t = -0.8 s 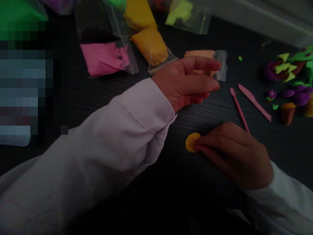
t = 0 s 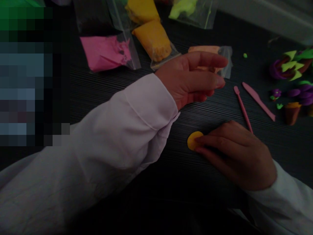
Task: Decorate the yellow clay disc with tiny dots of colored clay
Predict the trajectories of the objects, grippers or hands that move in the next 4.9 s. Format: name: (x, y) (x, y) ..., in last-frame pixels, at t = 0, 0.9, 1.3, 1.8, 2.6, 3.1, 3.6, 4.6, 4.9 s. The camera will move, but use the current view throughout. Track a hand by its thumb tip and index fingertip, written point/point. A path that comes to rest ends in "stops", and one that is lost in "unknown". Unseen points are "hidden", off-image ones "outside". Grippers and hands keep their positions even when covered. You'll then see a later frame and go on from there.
thin pink ball-tipped sculpting tool: (244, 110) (244, 110) (241, 104) (232, 111) (232, 110) (258, 133) (251, 148) (252, 149) (254, 149)
right hand: (202, 151)/(197, 144) (212, 152)/(203, 143) (245, 118)/(255, 113) (243, 121)/(251, 105) (237, 127)/(244, 127) (221, 144)/(224, 137) (209, 149)/(208, 144) stops

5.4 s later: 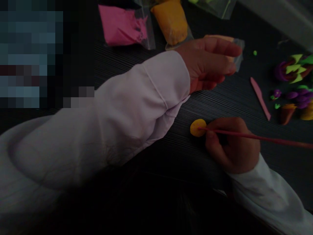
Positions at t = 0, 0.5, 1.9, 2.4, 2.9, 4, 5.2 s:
thin pink ball-tipped sculpting tool: (248, 136) (249, 135) (249, 130) (249, 133) hidden (247, 126) (245, 128)
left hand: (237, 70)/(241, 56) (236, 69)/(243, 54) (234, 69)/(240, 54) (233, 69)/(240, 55) (230, 71)/(239, 57) (233, 75)/(239, 61) (236, 73)/(241, 59)

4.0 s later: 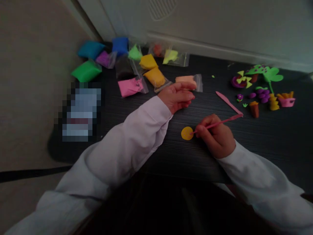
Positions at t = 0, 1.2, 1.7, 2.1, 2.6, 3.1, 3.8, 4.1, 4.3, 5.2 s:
thin pink ball-tipped sculpting tool: (216, 124) (211, 127) (211, 126) (211, 127) (210, 128) (208, 129) (232, 105) (211, 107) (211, 106) (212, 109)
pink plastic clay knife: (229, 103) (229, 103) (229, 103) (229, 103) (229, 103) (229, 103) (229, 103) (229, 103) (229, 103) (209, 117)
left hand: (194, 97)/(196, 88) (195, 95)/(197, 87) (195, 95)/(196, 86) (194, 95)/(196, 87) (195, 95)/(196, 87) (195, 95)/(196, 88) (194, 97)/(197, 88) (194, 97)/(196, 88) (193, 97)/(195, 88) (181, 112)/(187, 106)
right hand: (197, 129)/(200, 129) (193, 129)/(194, 130) (193, 129)/(195, 130) (193, 128)/(194, 129) (192, 130)/(194, 130) (192, 131)/(193, 131) (219, 111)/(215, 119) (211, 112)/(214, 106) (212, 112)/(213, 106) unknown

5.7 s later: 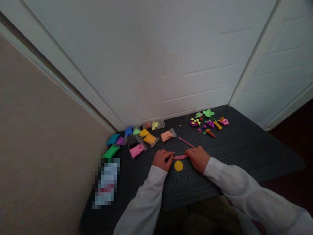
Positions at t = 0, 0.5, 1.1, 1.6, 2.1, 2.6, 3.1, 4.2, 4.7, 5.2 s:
yellow clay disc: (179, 166) (179, 166) (179, 166) (179, 166) (179, 166) (179, 166) (179, 165) (170, 140) stops
pink plastic clay knife: (183, 157) (183, 158) (182, 157) (182, 158) (184, 158) (184, 159) (191, 143) (197, 140) stops
left hand: (172, 156)/(174, 154) (174, 159)/(176, 159) (175, 160)/(175, 160) (174, 159)/(175, 159) (172, 157)/(173, 157) (175, 161)/(176, 160) (178, 162)/(177, 162) (166, 143)/(166, 141) stops
right hand: (190, 157)/(185, 156) (188, 157)/(185, 158) (187, 157)/(186, 158) (187, 157)/(186, 157) (189, 157)/(187, 158) (190, 158)/(187, 159) (197, 146)/(195, 143) (175, 142)/(174, 142) stops

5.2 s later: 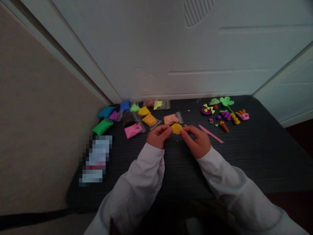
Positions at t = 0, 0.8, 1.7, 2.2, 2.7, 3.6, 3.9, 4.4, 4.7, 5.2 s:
yellow clay disc: (177, 129) (178, 129) (178, 131) (179, 132) (179, 135) (175, 130) stops
left hand: (172, 129)/(171, 128) (172, 130)/(172, 129) (173, 130)/(173, 130) (178, 135)/(178, 133) (177, 134)/(177, 133) (172, 129)/(170, 127) (173, 130)/(172, 128) stops

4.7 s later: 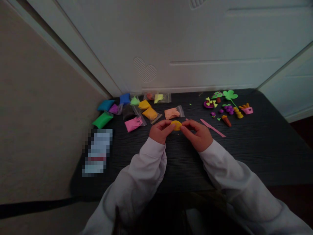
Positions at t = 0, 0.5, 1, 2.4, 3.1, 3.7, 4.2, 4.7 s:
left hand: (176, 125)/(175, 123) (174, 124)/(174, 123) (169, 120)/(171, 120) (176, 124)/(175, 123) (176, 124)/(174, 121) (174, 123)/(174, 119) (177, 126)/(175, 122) (175, 123)/(175, 122)
right hand: (182, 128)/(180, 128) (183, 128)/(181, 127) (183, 131)/(179, 127) (186, 124)/(184, 123) (184, 125)/(181, 123) (182, 128)/(181, 129) (184, 124)/(182, 124) (184, 125)/(182, 126)

